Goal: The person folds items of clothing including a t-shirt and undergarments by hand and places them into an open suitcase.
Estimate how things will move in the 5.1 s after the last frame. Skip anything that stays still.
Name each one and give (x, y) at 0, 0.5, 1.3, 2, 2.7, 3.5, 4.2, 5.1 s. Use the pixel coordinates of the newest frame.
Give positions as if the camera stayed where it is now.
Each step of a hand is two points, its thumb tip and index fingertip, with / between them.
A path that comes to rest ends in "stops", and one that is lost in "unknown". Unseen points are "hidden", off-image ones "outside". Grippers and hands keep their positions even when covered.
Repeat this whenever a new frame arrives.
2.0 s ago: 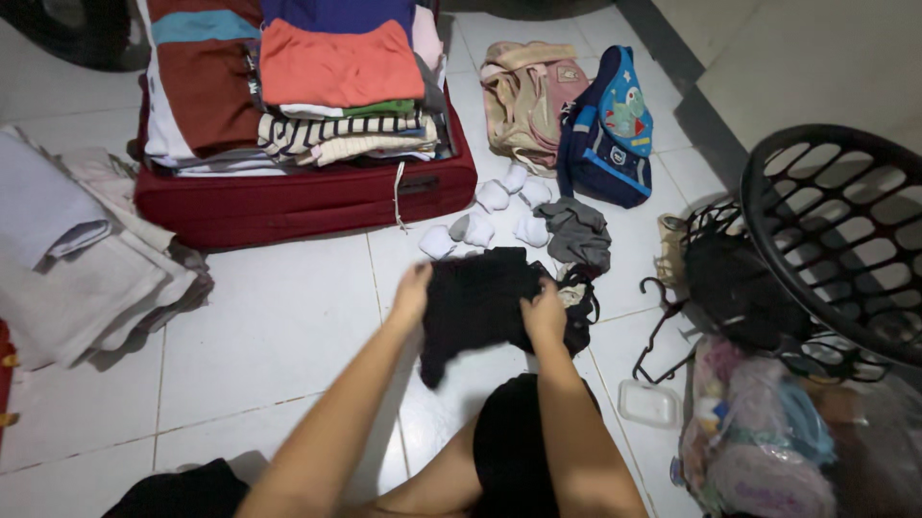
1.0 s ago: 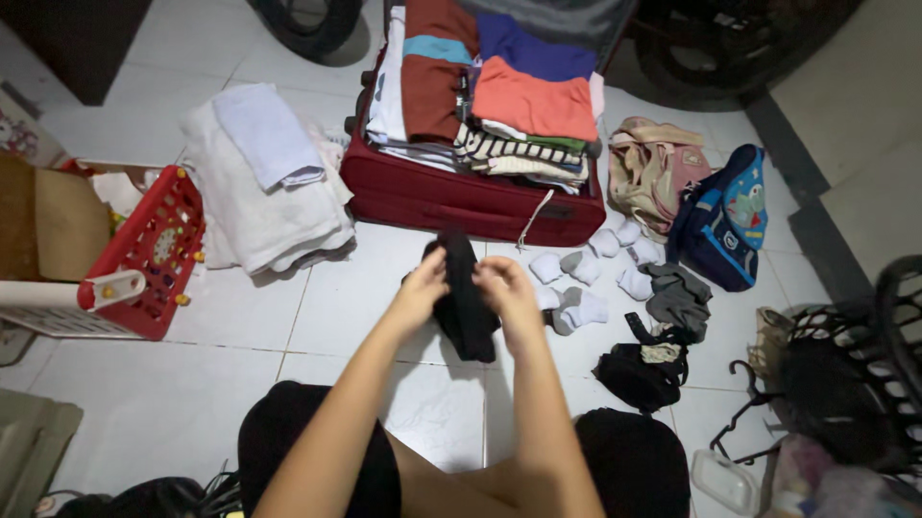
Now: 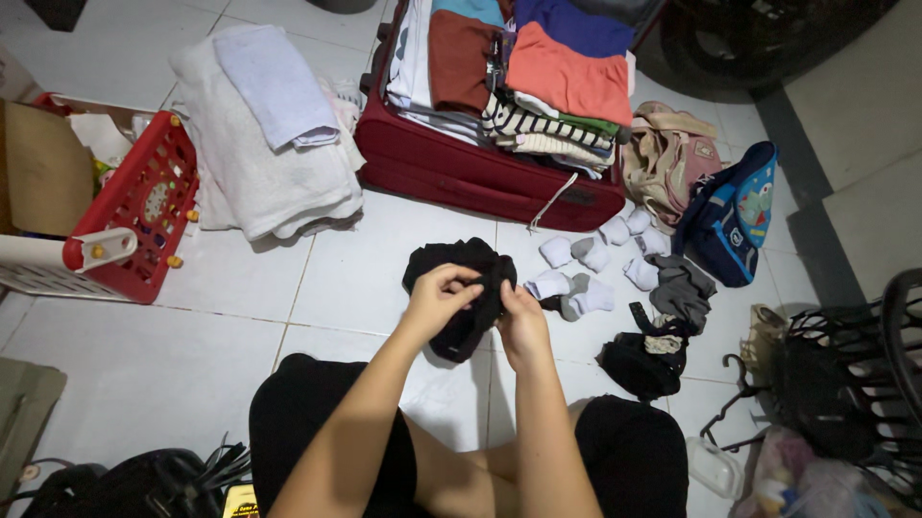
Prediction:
black t-shirt: (461, 288) (469, 291) (476, 317) (468, 286) (448, 280) (438, 266) (553, 203) (523, 245)
left hand: (477, 289)/(478, 277) (485, 305)/(481, 285) (451, 271)/(457, 277) (390, 265)/(388, 227) (388, 216)/(403, 197) (396, 59)/(418, 43) outside (386, 53)/(398, 16)
right hand: (508, 283)/(491, 287) (529, 281)/(504, 277) (533, 288)/(532, 263) (547, 292)/(520, 290) (599, 232)/(594, 220) (518, 214)/(509, 213) (831, 34)/(814, 34) (796, 101)/(787, 89)

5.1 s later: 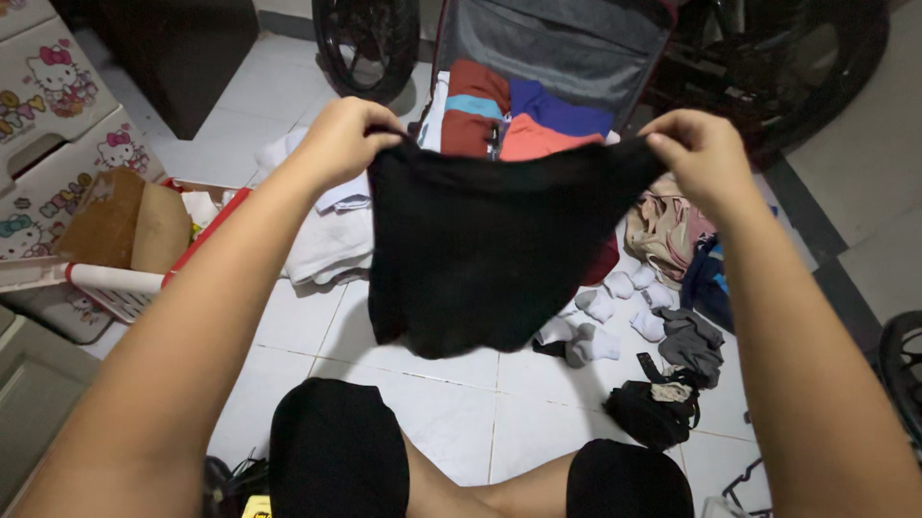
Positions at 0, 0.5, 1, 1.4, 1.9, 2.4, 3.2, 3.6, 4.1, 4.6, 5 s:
black t-shirt: (490, 242) (492, 281) (489, 264) (490, 250) (497, 202) (468, 292) (462, 265) (464, 275) (486, 279) (457, 325) (455, 271)
left hand: (402, 135)/(408, 118) (534, 194)/(532, 175) (461, 148)/(467, 141) (410, 140)/(417, 134) (395, 133)/(391, 112) (386, 216)/(392, 224) (351, 177)/(348, 181) (366, 217)/(374, 196) (367, 265)/(379, 257) (366, 348)/(373, 339) (355, 231)/(357, 208)
right hand: (653, 143)/(647, 138) (548, 151)/(548, 128) (564, 161)/(550, 170) (630, 181)/(614, 175) (613, 180)/(622, 177) (574, 247)/(567, 257) (609, 234)/(609, 221) (608, 234)/(604, 211) (613, 275)/(604, 264) (562, 371)/(558, 363) (613, 262)/(599, 248)

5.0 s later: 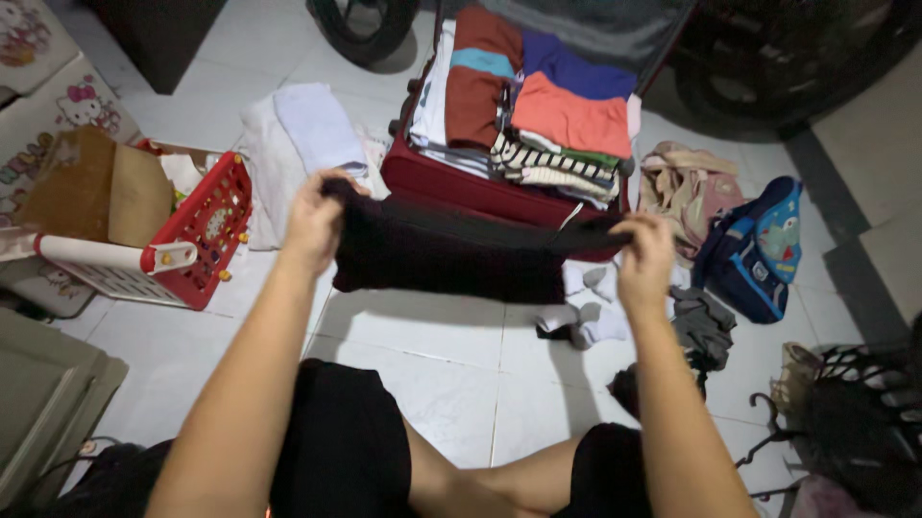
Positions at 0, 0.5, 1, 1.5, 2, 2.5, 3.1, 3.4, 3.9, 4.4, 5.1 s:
black t-shirt: (458, 255) (511, 279) (508, 292) (462, 271) (477, 276) (475, 182) (483, 84) (479, 98) stops
black bra: (627, 387) (627, 387) (627, 387) (627, 387) (627, 387) (627, 387) (627, 387) (627, 387) (652, 398) (672, 370) (620, 354)
left hand: (344, 207)/(346, 181) (519, 200)/(533, 189) (526, 225)/(537, 212) (437, 205)/(437, 190) (409, 230)/(416, 203) (434, 98)/(439, 92) (442, 140)/(450, 118) (495, 166)/(501, 136) (616, 367)/(631, 342) (620, 385)/(629, 356) (583, 381)/(589, 342)
right hand: (632, 246)/(619, 231) (581, 213)/(547, 208) (582, 236)/(556, 234) (545, 287)/(559, 276) (554, 251)/(552, 235) (563, 106)/(561, 91) (520, 165)/(518, 140) (540, 188)/(549, 150) (660, 391)/(675, 376) (656, 371)/(663, 350) (684, 367)/(698, 360)

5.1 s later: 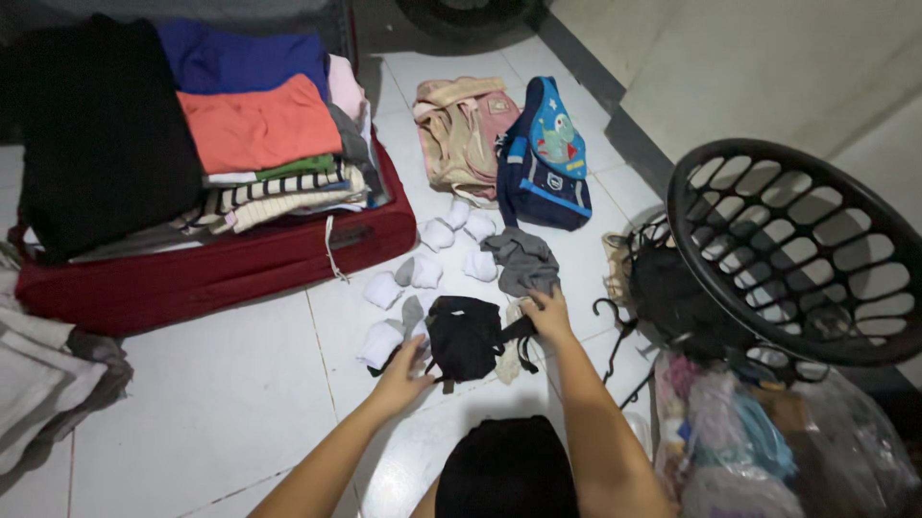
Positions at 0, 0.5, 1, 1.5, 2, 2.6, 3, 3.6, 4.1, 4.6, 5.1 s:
gray boxer shorts: (523, 262) (393, 293) (260, 371) (257, 368) (243, 379) (195, 384) (196, 414) (160, 452) (185, 385) (214, 402) (256, 399)
left hand: (431, 381)/(421, 336) (385, 360)/(345, 311) (283, 408)/(247, 363) (258, 425)/(251, 406) (46, 435)/(55, 435) outside outside/(1, 399) (81, 427)/(92, 407) (58, 412)/(67, 401) (75, 415)/(71, 392) (202, 397)/(173, 356)
right hand: (520, 301)/(530, 286) (417, 292)/(409, 260) (242, 344)/(241, 331) (228, 286)/(230, 274) (337, 294)/(306, 302) (341, 275)/(342, 278) (243, 329)/(238, 313) (161, 436)/(180, 402) (214, 382)/(218, 352) (243, 353)/(242, 335) (194, 378)/(196, 353)

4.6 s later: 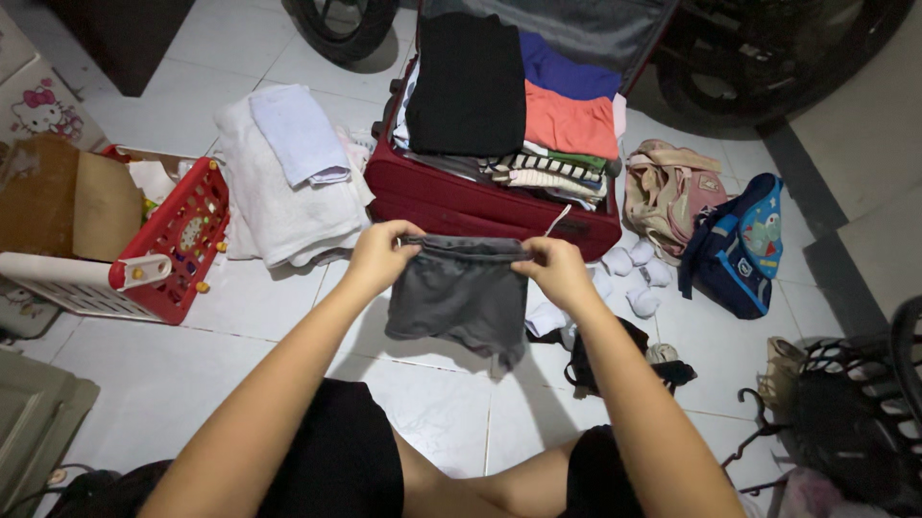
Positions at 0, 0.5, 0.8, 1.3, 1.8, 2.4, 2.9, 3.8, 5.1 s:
gray boxer shorts: (460, 295) (497, 305) (480, 304) (528, 241) (575, 96) (561, 124) stops
black bra: (596, 355) (596, 355) (596, 355) (596, 355) (596, 355) (596, 355) (646, 352) (673, 319) (593, 338)
left hand: (418, 250)/(421, 237) (502, 278)/(496, 245) (489, 252)/(488, 240) (477, 190)/(479, 184) (530, 140)/(543, 106) (566, 257)/(585, 229) (577, 392)/(574, 369) (561, 297)/(570, 275) (518, 278)/(536, 255)
right hand: (517, 269)/(520, 258) (500, 264)/(507, 251) (497, 321)/(501, 311) (595, 224)/(595, 215) (607, 160)/(622, 123) (638, 255)/(655, 224) (596, 395)/(598, 386) (599, 349)/(617, 314) (543, 293)/(534, 264)

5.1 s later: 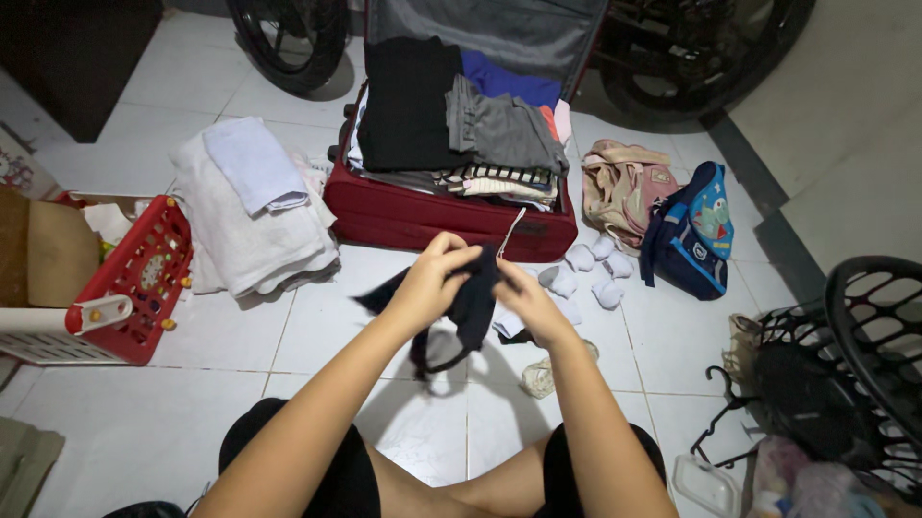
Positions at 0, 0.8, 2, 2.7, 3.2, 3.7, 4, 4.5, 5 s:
black bra: (461, 299) (480, 298) (482, 300) (488, 291) (466, 306) (491, 313) (529, 305) (557, 290) (574, 302)
cream patterned underwear: (545, 376) (545, 376) (545, 376) (545, 376) (545, 376) (545, 376) (545, 376) (568, 362) (598, 303)
left hand: (464, 275)/(478, 252) (469, 281)/(460, 259) (458, 264)/(460, 263) (461, 292)/(422, 260) (446, 297)/(451, 282) (478, 306)/(466, 290) (517, 297)/(518, 288) (545, 288)/(534, 282) (523, 343)/(522, 327)
right hand: (490, 287)/(482, 262) (502, 280)/(498, 252) (516, 269)/(499, 259) (498, 266)/(502, 252) (489, 289)/(499, 276) (519, 307)/(504, 301) (560, 299)/(554, 294) (563, 375)/(566, 362) (567, 344)/(572, 327)

